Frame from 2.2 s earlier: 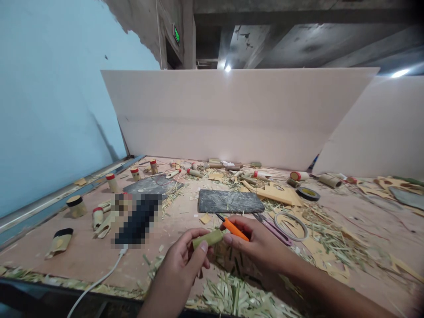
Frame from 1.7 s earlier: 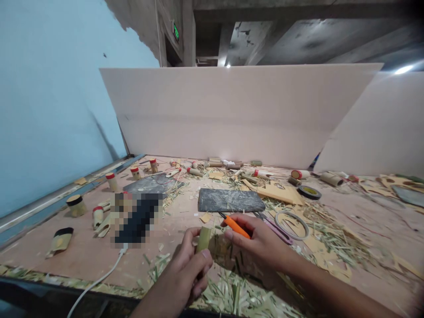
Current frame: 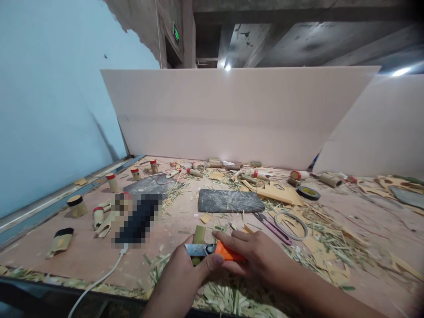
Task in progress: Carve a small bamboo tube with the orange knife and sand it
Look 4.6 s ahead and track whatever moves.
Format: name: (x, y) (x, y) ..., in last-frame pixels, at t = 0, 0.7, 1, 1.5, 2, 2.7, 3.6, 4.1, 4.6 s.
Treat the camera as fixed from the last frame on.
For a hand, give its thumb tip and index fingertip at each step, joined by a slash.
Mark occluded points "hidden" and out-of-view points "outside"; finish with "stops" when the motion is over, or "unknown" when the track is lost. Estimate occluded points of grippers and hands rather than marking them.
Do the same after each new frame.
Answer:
short green bamboo tube: (198, 243) (203, 246) (215, 252) (208, 243) (209, 249) (226, 257) (226, 260) (203, 252) (199, 252)
orange utility knife: (222, 252) (236, 224) (237, 228) (246, 208) (243, 205) (241, 228) (239, 232) (238, 221) (231, 231)
left hand: (224, 250)/(213, 252) (216, 244)/(212, 253) (221, 257)/(220, 253) (210, 247)/(216, 238) (216, 253)/(216, 241) (225, 259)/(233, 257) (225, 259)/(232, 272) (204, 235)/(212, 250) (200, 229)/(210, 240)
right hand: (221, 264)/(212, 234) (225, 232)/(232, 233) (227, 247)/(232, 245) (237, 211)/(245, 219) (238, 211)/(238, 209) (232, 246)/(231, 247) (235, 251)/(239, 253) (230, 226)/(236, 238) (226, 238)/(220, 216)

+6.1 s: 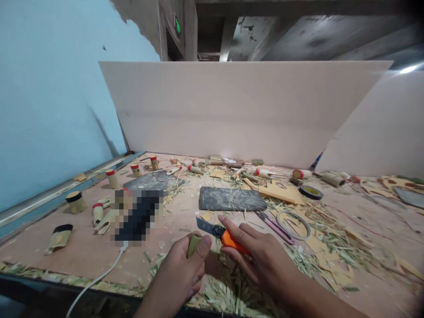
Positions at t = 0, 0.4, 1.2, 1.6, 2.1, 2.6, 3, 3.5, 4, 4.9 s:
short green bamboo tube: (194, 246) (196, 255) (195, 248) (195, 253) (197, 255) (195, 246) (194, 255) (196, 242) (196, 249) (197, 246)
orange utility knife: (228, 238) (222, 253) (226, 245) (224, 250) (222, 252) (227, 239) (223, 255) (234, 229) (226, 245) (240, 215)
left hand: (209, 233)/(207, 254) (224, 254)/(213, 258) (219, 247)/(208, 256) (225, 253)/(214, 255) (225, 247)/(212, 258) (217, 241)/(207, 257) (223, 245)/(209, 265) (209, 236)/(211, 250) (215, 241)/(213, 233) (213, 236)/(207, 251)
right hand: (228, 249)/(219, 219) (222, 264)/(211, 232) (225, 254)/(215, 225) (223, 260)/(211, 230) (223, 259)/(213, 231) (227, 249)/(219, 220) (224, 259)/(212, 231) (232, 235)/(225, 212) (226, 254)/(216, 225) (235, 219)/(232, 211)

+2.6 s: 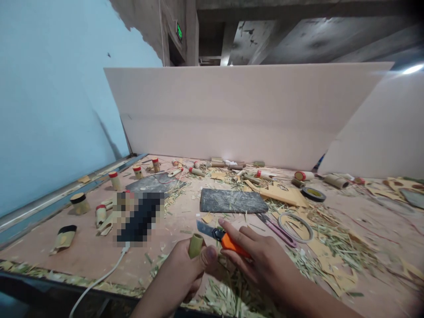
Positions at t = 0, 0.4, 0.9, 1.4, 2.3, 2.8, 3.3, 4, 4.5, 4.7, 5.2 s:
short green bamboo tube: (195, 246) (195, 256) (197, 242) (197, 250) (198, 247) (210, 255) (218, 253) (220, 200) (218, 202) stops
orange utility knife: (228, 240) (223, 256) (234, 230) (227, 246) (240, 217) (263, 197) (254, 202) (245, 205) (243, 206) (240, 211) (236, 219)
left hand: (217, 242)/(208, 258) (223, 246)/(209, 266) (209, 237)/(211, 251) (215, 242)/(214, 234) (213, 237)/(208, 252) (224, 249)/(218, 250) (236, 250)/(218, 264) (231, 195)/(227, 208) (231, 204)/(226, 204) (237, 208)/(233, 204) (238, 213)/(232, 211)
right hand: (228, 251)/(219, 222) (224, 261)/(213, 233) (233, 236)/(225, 213) (226, 255)/(217, 226) (236, 221)/(232, 212) (259, 199)/(257, 197) (250, 203)/(248, 201) (240, 206)/(236, 204) (239, 209)/(234, 203) (237, 217)/(231, 200) (235, 226)/(227, 205)

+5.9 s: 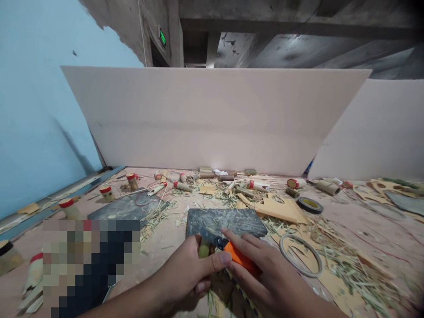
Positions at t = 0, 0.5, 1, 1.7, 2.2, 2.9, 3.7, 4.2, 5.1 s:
short green bamboo tube: (204, 248) (203, 246) (204, 234) (207, 240) (207, 240) (202, 236) (220, 237) (223, 253) (205, 230)
orange utility knife: (232, 252) (230, 255) (238, 239) (234, 244) (230, 257) (237, 239) (244, 237) (243, 241) (238, 241)
left hand: (233, 251)/(222, 250) (233, 254)/(228, 243) (218, 227)/(213, 241) (222, 238)/(220, 229) (232, 256)/(230, 244) (216, 228)/(211, 244) (225, 242)/(224, 232) (233, 258)/(227, 273) (223, 236)/(221, 237)
right hand: (230, 260)/(219, 230) (228, 267)/(218, 235) (235, 248)/(230, 222) (232, 255)/(224, 226) (229, 268)/(219, 235) (234, 249)/(230, 222) (233, 239)/(229, 245) (231, 248)/(232, 256) (237, 250)/(226, 222)

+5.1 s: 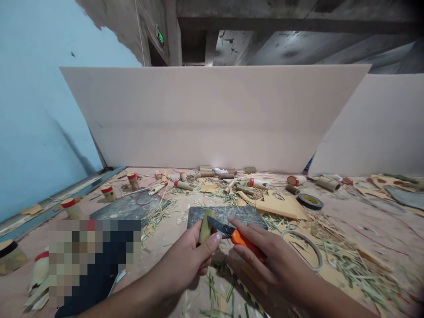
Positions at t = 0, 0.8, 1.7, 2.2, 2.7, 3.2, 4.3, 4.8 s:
short green bamboo tube: (206, 227) (209, 233) (206, 229) (209, 231) (206, 234) (209, 232) (207, 239) (205, 240)
orange utility knife: (238, 237) (230, 252) (238, 233) (231, 253) (246, 220) (231, 253) (241, 230) (239, 233)
left hand: (224, 232)/(222, 233) (236, 253)/(231, 242) (224, 231)/(214, 243) (240, 252)/(230, 246) (230, 242)/(213, 251) (238, 256)/(233, 244) (212, 218)/(217, 239) (217, 223)/(214, 238)
right hand: (238, 246)/(226, 219) (231, 261)/(219, 232) (237, 240)/(229, 214) (229, 266)/(217, 235) (244, 225)/(238, 203) (231, 261)/(218, 233) (238, 236)/(231, 213) (236, 239)/(229, 216)

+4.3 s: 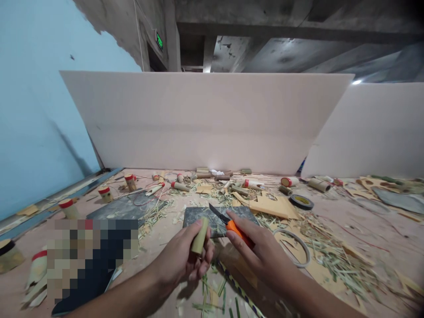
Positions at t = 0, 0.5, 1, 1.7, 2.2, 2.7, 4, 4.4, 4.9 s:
short green bamboo tube: (200, 237) (198, 238) (201, 237) (200, 235) (198, 225) (200, 228) (203, 233) (205, 238) (203, 237)
orange utility knife: (233, 228) (231, 231) (226, 247) (232, 230) (232, 231) (229, 234) (222, 248) (237, 224) (223, 253)
left hand: (205, 216)/(210, 237) (210, 221)/(207, 236) (226, 238)/(221, 236) (216, 228)/(211, 245) (208, 219)/(205, 233) (217, 232)/(214, 232) (228, 248)/(226, 245) (219, 233)/(211, 251) (227, 257)/(221, 249)
right hand: (230, 233)/(224, 213) (228, 236)/(223, 215) (222, 254)/(213, 227) (229, 237)/(225, 211) (229, 238)/(224, 214) (227, 241)/(220, 217) (221, 255)/(213, 226) (233, 228)/(228, 208) (222, 265)/(210, 235)

